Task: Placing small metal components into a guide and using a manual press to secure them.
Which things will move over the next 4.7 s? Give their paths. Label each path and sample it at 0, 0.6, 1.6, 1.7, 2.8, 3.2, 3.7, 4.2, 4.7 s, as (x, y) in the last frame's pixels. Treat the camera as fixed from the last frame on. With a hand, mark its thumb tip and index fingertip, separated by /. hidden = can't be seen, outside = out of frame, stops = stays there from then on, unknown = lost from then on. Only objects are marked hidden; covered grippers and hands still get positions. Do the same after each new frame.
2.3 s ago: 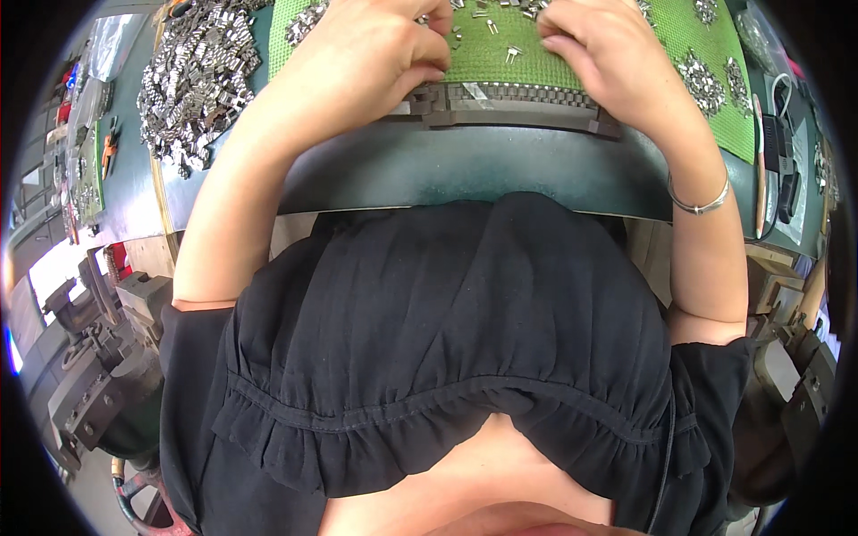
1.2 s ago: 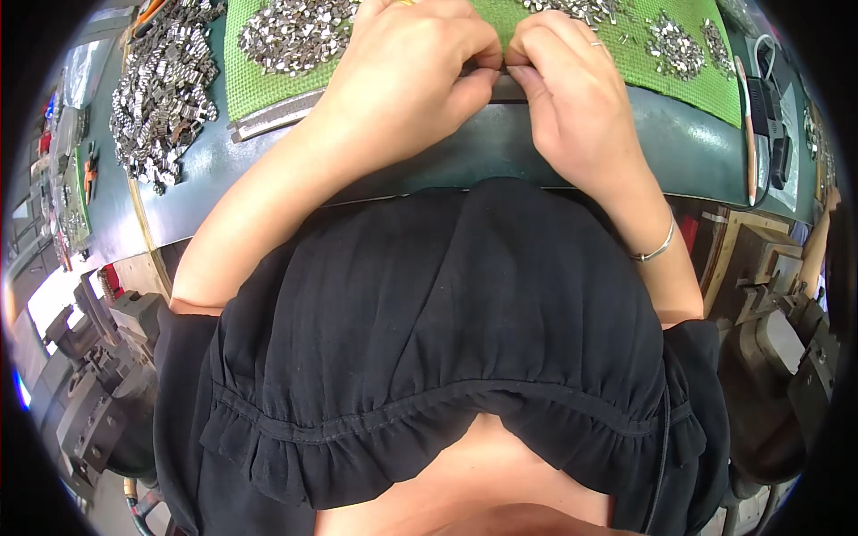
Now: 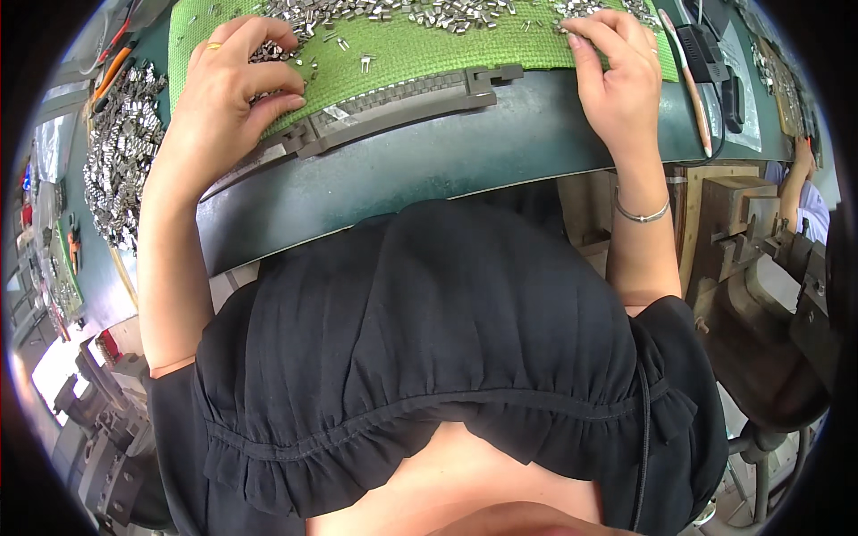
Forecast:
left hand: (282, 95)/(280, 81) (377, 86)/(370, 75) (541, 12)/(531, 8) (537, 9)/(525, 7) (507, 28)/(502, 22) (405, 94)/(404, 83) (408, 97)/(402, 69) (526, 27)/(533, 17) (545, 23)/(539, 19)
right hand: (578, 35)/(573, 25) (579, 49)/(575, 39) (556, 53)/(562, 55) (558, 55)/(563, 55) (559, 57)/(554, 55) (456, 82)/(450, 73) (484, 51)/(490, 41) (651, 35)/(650, 28) (648, 41)/(650, 42)

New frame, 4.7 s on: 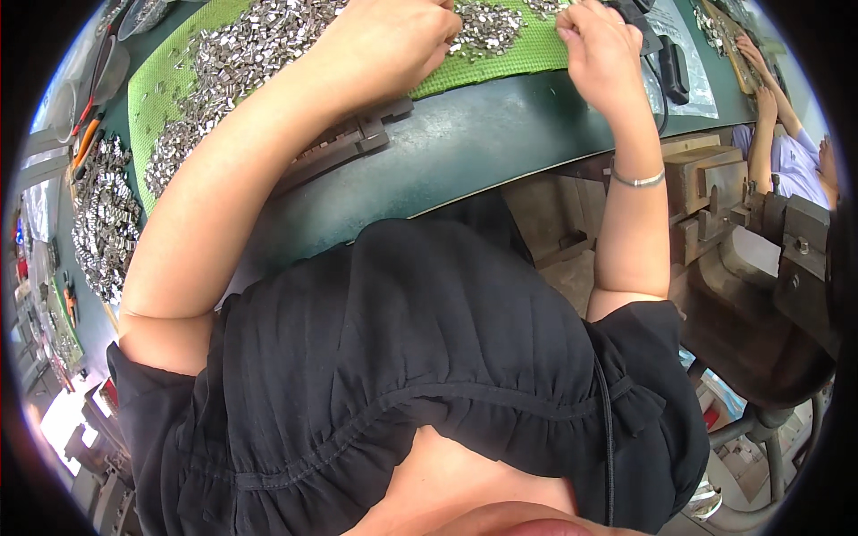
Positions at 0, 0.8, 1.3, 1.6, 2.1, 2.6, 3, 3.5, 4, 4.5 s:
left hand: (442, 43)/(437, 41) (436, 63)/(439, 58) (399, 60)/(390, 55) (318, 137)/(312, 126) (310, 140)/(311, 110) (351, 146)/(323, 81) (286, 122)/(279, 110) (306, 102)/(289, 103) (300, 103)/(287, 106) (291, 153)/(286, 142)
right hand: (563, 32)/(566, 33) (562, 52)/(564, 50) (552, 45)/(553, 39) (380, 121)/(372, 117) (378, 126)/(370, 118) (389, 69)/(380, 59) (369, 74)/(385, 62) (335, 113)/(343, 109) (338, 133)/(334, 131) (359, 144)/(325, 123)

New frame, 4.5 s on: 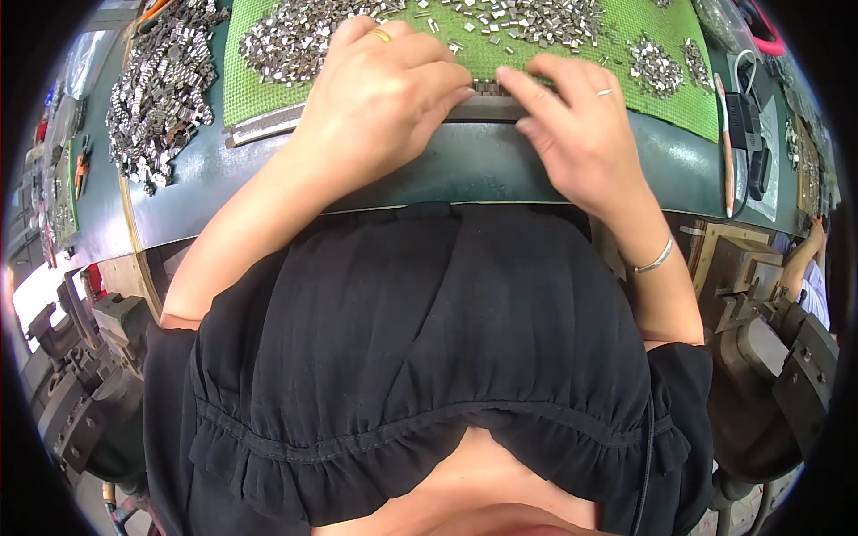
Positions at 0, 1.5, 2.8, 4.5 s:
left hand: (452, 83)/(451, 70) (478, 79)/(475, 68) (485, 77)/(486, 61) (459, 12)/(447, 5)
right hand: (522, 110)/(508, 73) (527, 33)/(529, 39) (542, 64)/(534, 46) (538, 131)/(533, 83)

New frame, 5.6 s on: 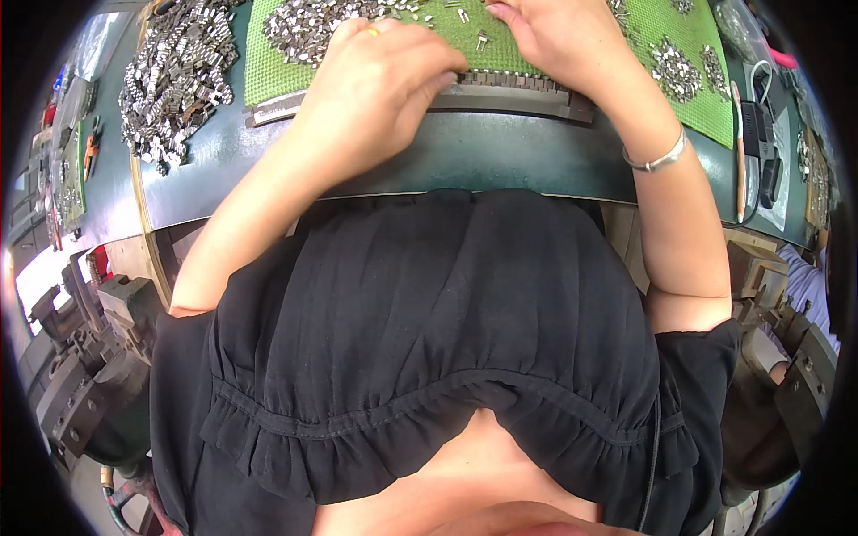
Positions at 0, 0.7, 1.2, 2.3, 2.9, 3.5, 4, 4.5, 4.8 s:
hinged metal guide jig: (485, 92) (485, 92) (479, 93) (530, 116) stops
left hand: (439, 79)/(455, 64) (390, 102)/(389, 55) (267, 127)/(230, 107) (596, 74)/(614, 32) (577, 95)/(584, 68) (595, 64)/(586, 54) (572, 36)/(571, 30) (526, 85)/(518, 83) (530, 98)/(536, 92)
right hand: (496, 12)/(510, 17) (491, 110)/(472, 72) (608, 110)/(606, 86) (619, 64)/(624, 68) (621, 80)/(627, 87) (635, 84)/(633, 81) (587, 94)/(588, 95) (562, 120)/(562, 107) (556, 157)/(565, 102)

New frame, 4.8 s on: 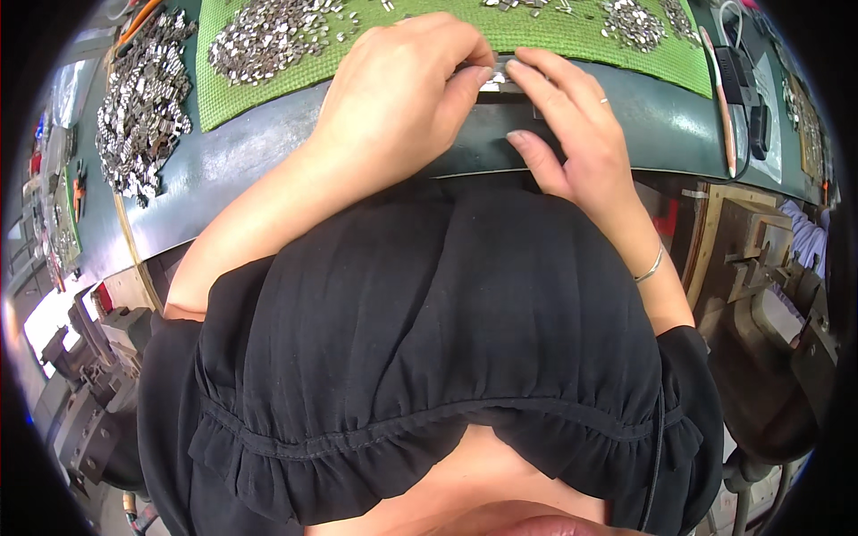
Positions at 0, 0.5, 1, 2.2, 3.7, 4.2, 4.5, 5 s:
left hand: (471, 72)/(476, 64) (517, 24)/(530, 11) (550, 8)/(553, 3) (463, 73)/(462, 61) (368, 12)/(370, 3) (365, 80)/(367, 68) (367, 80)/(371, 70) (372, 91)/(376, 77)
right hand: (513, 130)/(509, 69) (535, 121)/(520, 69) outside (525, 70)/(521, 64) (434, 17)/(421, 12) (473, 26)/(479, 25) (467, 16)/(477, 15) (454, 65)/(458, 64)

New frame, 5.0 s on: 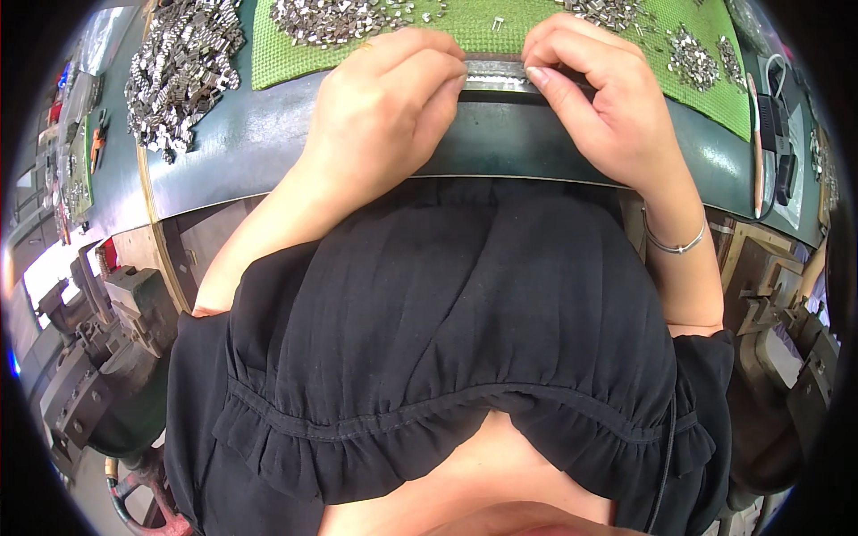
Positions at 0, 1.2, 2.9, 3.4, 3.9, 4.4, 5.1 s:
left hand: (451, 79)/(459, 66) (431, 55)/(434, 39) outside outside (337, 4)/outside (283, 36)/outside (290, 77)/outside
right hand: (538, 71)/(543, 71) (547, 43)/(553, 46) unknown

